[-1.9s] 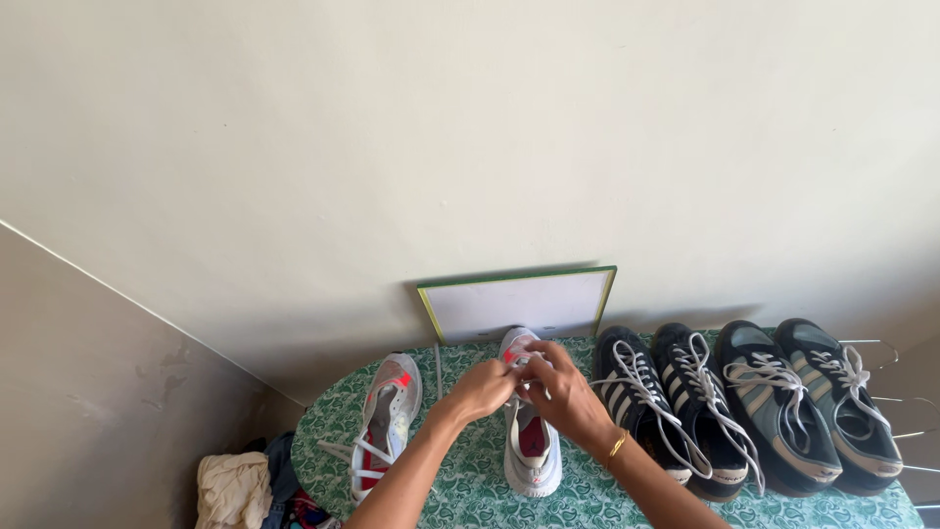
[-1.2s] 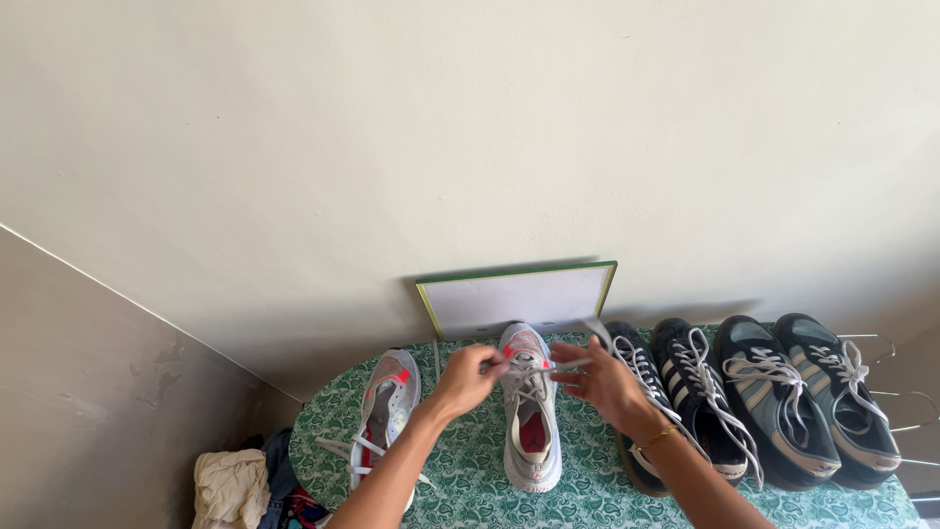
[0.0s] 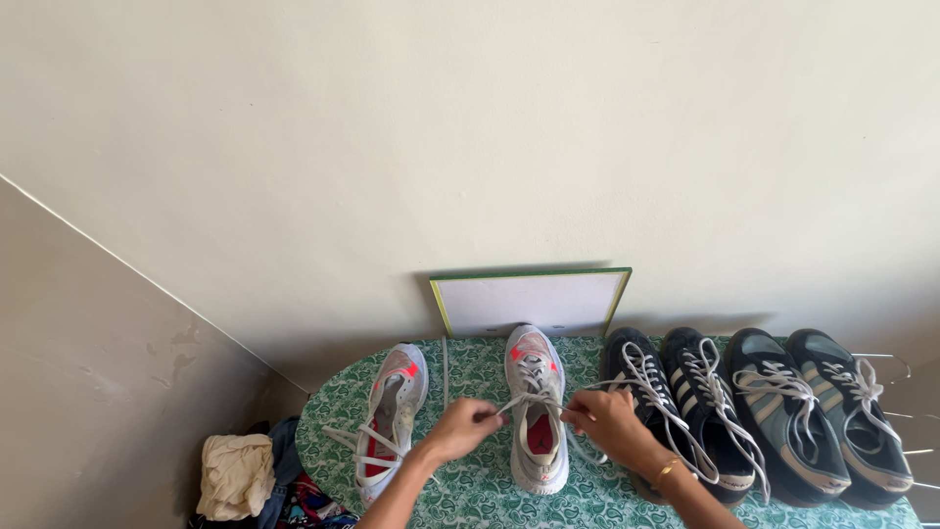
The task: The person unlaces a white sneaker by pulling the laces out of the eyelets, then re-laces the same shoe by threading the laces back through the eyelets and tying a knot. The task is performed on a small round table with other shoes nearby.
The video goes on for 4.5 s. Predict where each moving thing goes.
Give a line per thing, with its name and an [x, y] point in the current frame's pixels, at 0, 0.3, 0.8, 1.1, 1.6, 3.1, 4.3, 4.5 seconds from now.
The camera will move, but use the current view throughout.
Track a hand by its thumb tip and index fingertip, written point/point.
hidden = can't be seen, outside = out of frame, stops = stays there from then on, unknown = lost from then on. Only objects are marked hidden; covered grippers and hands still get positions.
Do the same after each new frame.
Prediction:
white shoelace: [535, 398] [535, 397] [542, 396] [542, 402] [540, 384] [533, 382] [534, 391] [555, 406]
left hand: [502, 424]/[503, 424] [487, 403]/[492, 406] [535, 378]/[540, 377] [529, 379]/[535, 377] [533, 387]/[542, 379] [528, 385]/[526, 381] [520, 352]/[518, 365] [508, 343]/[499, 356]
right hand: [565, 416]/[574, 423] [596, 377]/[588, 397] [582, 383]/[586, 362] [559, 416]/[569, 423] [558, 373]/[543, 369] [544, 388]/[539, 386] [542, 451]/[551, 425] [538, 446]/[569, 378]

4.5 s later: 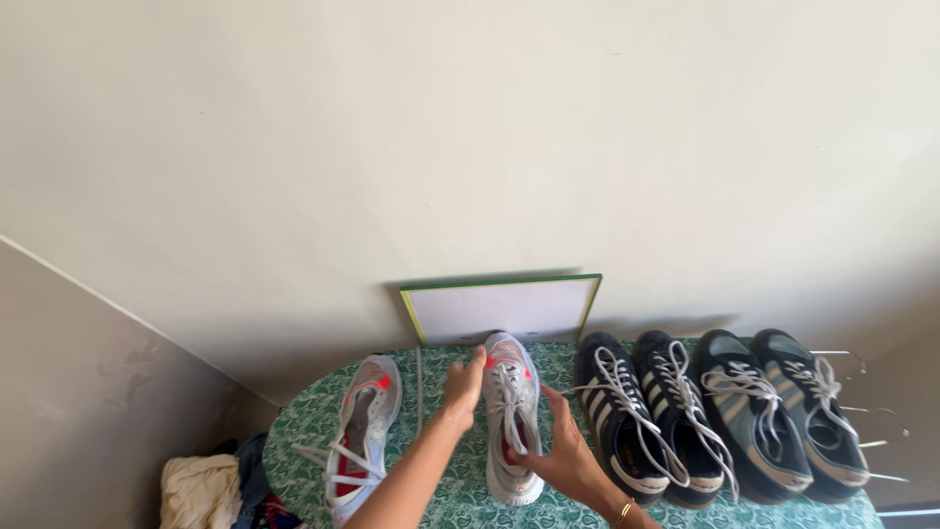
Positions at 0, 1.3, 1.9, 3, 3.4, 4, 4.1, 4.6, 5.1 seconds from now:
white sneaker with red accents: [513, 419] [497, 444] stops
white sneaker with red accents: [363, 433] [400, 435] [426, 420] [416, 453] stops
white shoelace: [345, 457] [345, 457] [300, 465] [258, 393] [303, 300] [275, 351] [288, 360] [366, 427] [431, 341]
left hand: [481, 350]/[474, 364] [390, 429]/[349, 402] [411, 429]/[413, 412] [423, 354]/[433, 378] [323, 267]/[354, 304] [201, 284]/[239, 300] [226, 289]/[262, 302] [473, 330]/[491, 347] [509, 323]/[523, 355]
right hand: [511, 456]/[541, 385] [446, 481]/[440, 452] [448, 469]/[451, 453] [468, 353]/[468, 358] [443, 303]/[446, 287] [653, 273]/[637, 267] [708, 287]/[705, 272] [529, 352]/[521, 313] [525, 278]/[505, 292]

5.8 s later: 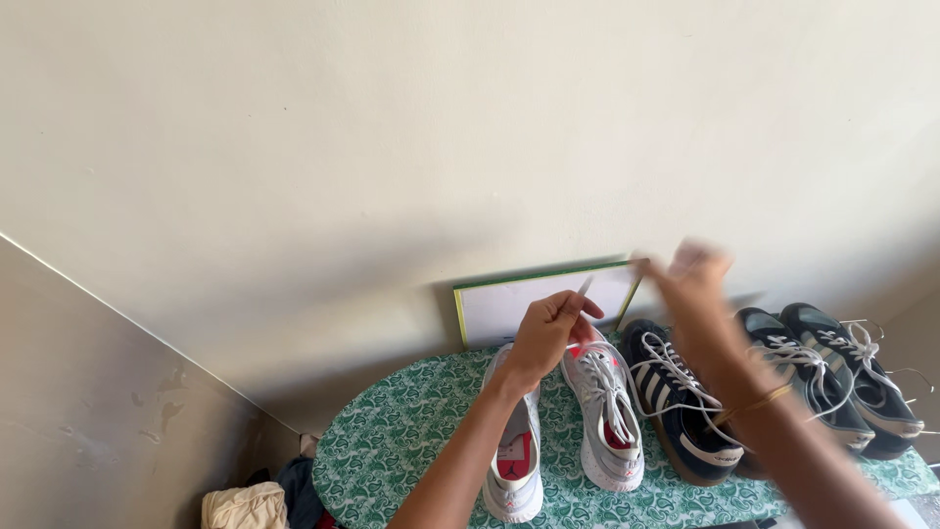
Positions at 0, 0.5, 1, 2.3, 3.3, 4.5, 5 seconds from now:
white shoelace: [579, 301] [593, 302] [726, 282] [656, 405] [652, 402] [645, 398] [631, 385]
left hand: [582, 294]/[601, 316] [584, 325]/[603, 335] [555, 325]/[554, 331] [531, 384]/[531, 377] [524, 377]/[526, 377] [525, 383]/[524, 381] [517, 375]/[514, 377]
right hand: [635, 252]/[683, 245] [606, 276]/[573, 280] [837, 100]/[819, 96] [544, 373]/[546, 369] [538, 377]/[540, 349] [521, 380]/[536, 377] [511, 403]/[519, 373]

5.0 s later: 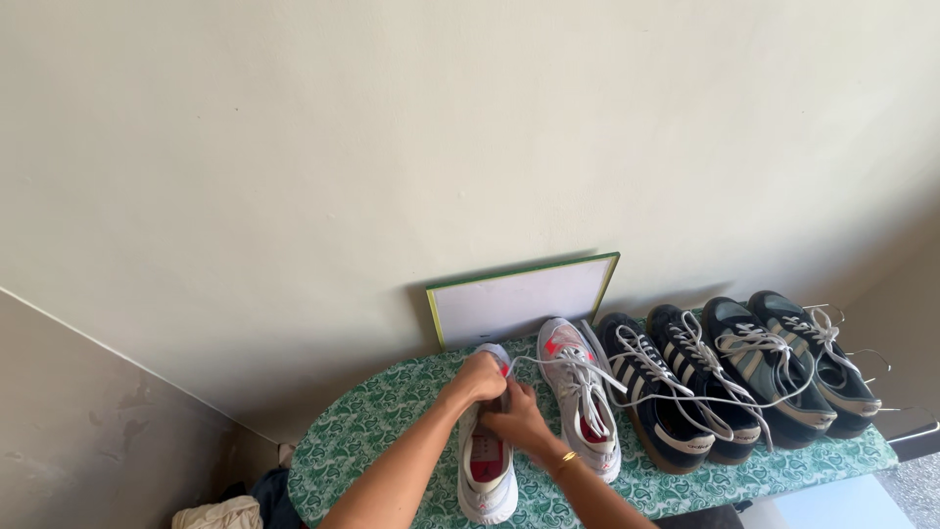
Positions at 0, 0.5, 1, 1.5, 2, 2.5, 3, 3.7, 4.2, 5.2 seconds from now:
white shoelace: [609, 385] [535, 359] [448, 378] [449, 382] [429, 339] [529, 333] [508, 361] [532, 362] [531, 366] [474, 376]
left hand: [497, 380]/[494, 382] [473, 395]/[470, 406] [193, 376]/[184, 409] [361, 312]/[382, 326] [340, 257]/[361, 268] [512, 250]/[509, 259] [494, 383]/[473, 374] [469, 384]/[471, 375] [468, 382]/[469, 377] [419, 361]/[428, 358]
right hand: [490, 409]/[498, 378] [509, 406]/[509, 387] [519, 397]/[521, 376] [501, 429]/[501, 421] [483, 374]/[489, 360] [518, 258]/[502, 253] [496, 364]/[494, 360] [486, 376]/[492, 376] [475, 377]/[482, 380] [503, 396]/[498, 370]

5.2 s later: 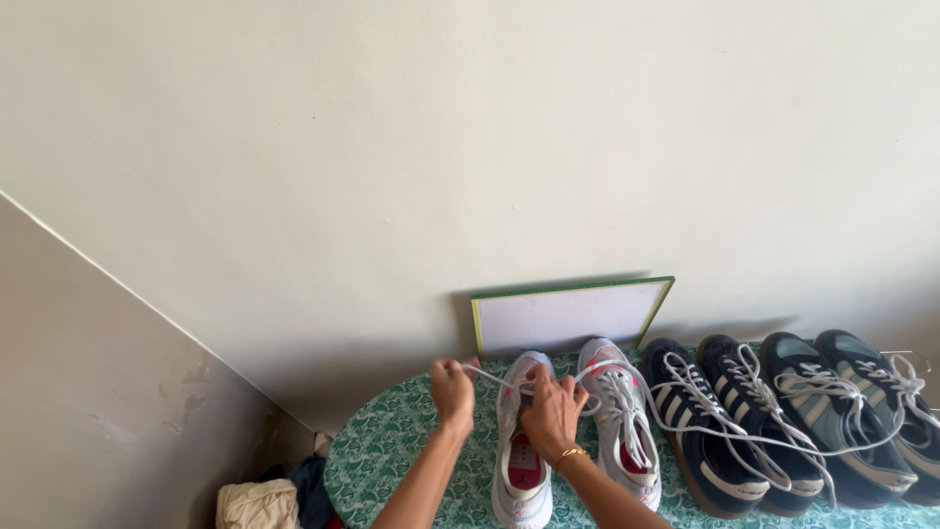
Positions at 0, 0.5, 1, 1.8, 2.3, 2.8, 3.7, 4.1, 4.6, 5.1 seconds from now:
white sneaker with red accents: [521, 441] [513, 447] [520, 444] [502, 466] [502, 466] [502, 466] [516, 444] [520, 441] [510, 449] [511, 459]
white shoelace: [507, 384] [460, 378] [450, 378] [429, 384] [515, 378] [518, 351] [482, 293] [501, 283] [502, 275] [512, 275]
left hand: [453, 364]/[462, 361] [292, 268]/[299, 271] [286, 319]/[274, 312] [202, 284]/[205, 271] [429, 142]/[442, 144] [486, 135]/[492, 145] [509, 399]/[489, 371] [510, 410]/[497, 379] [504, 402]/[496, 381] [503, 107]/[525, 110]
right hand: [536, 407]/[532, 380] [526, 396]/[551, 370] [536, 401]/[551, 361] [568, 332]/[569, 315] outside unknown

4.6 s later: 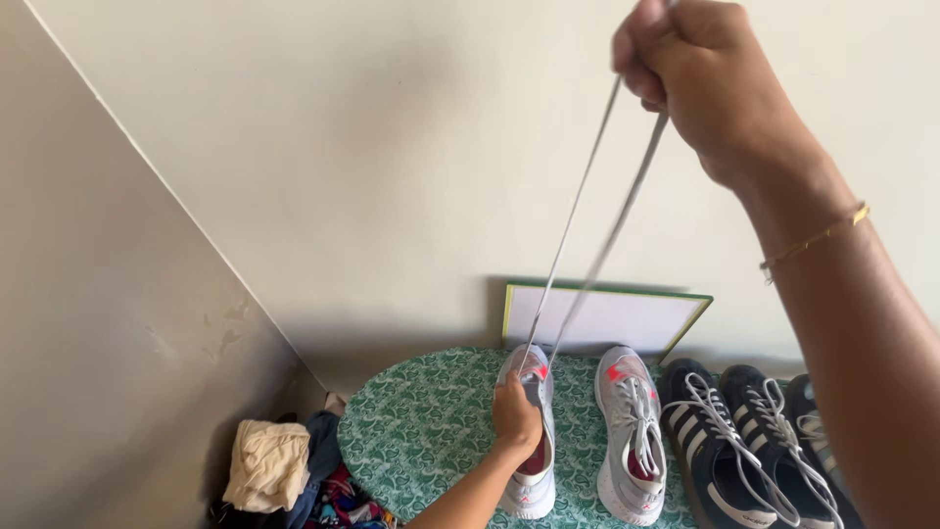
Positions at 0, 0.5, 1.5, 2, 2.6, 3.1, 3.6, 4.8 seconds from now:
white sneaker with red accents: [527, 432] [540, 431] [540, 431] [542, 417] [540, 411] stops
white shoelace: [576, 250] [580, 254] [525, 332] [585, 375] [574, 373] stops
left hand: [525, 389]/[520, 367] [604, 94]/[621, 101] [514, 232]/[519, 239] [542, 375]/[539, 371] [543, 380]/[541, 382] [544, 381]/[543, 382] [555, 368]/[555, 369] [554, 376]/[551, 377]
right hand: [654, 10]/[631, 70] outside/[604, 30] [702, 184]/[681, 179] [548, 388]/[564, 382] [562, 383]/[555, 379] stops

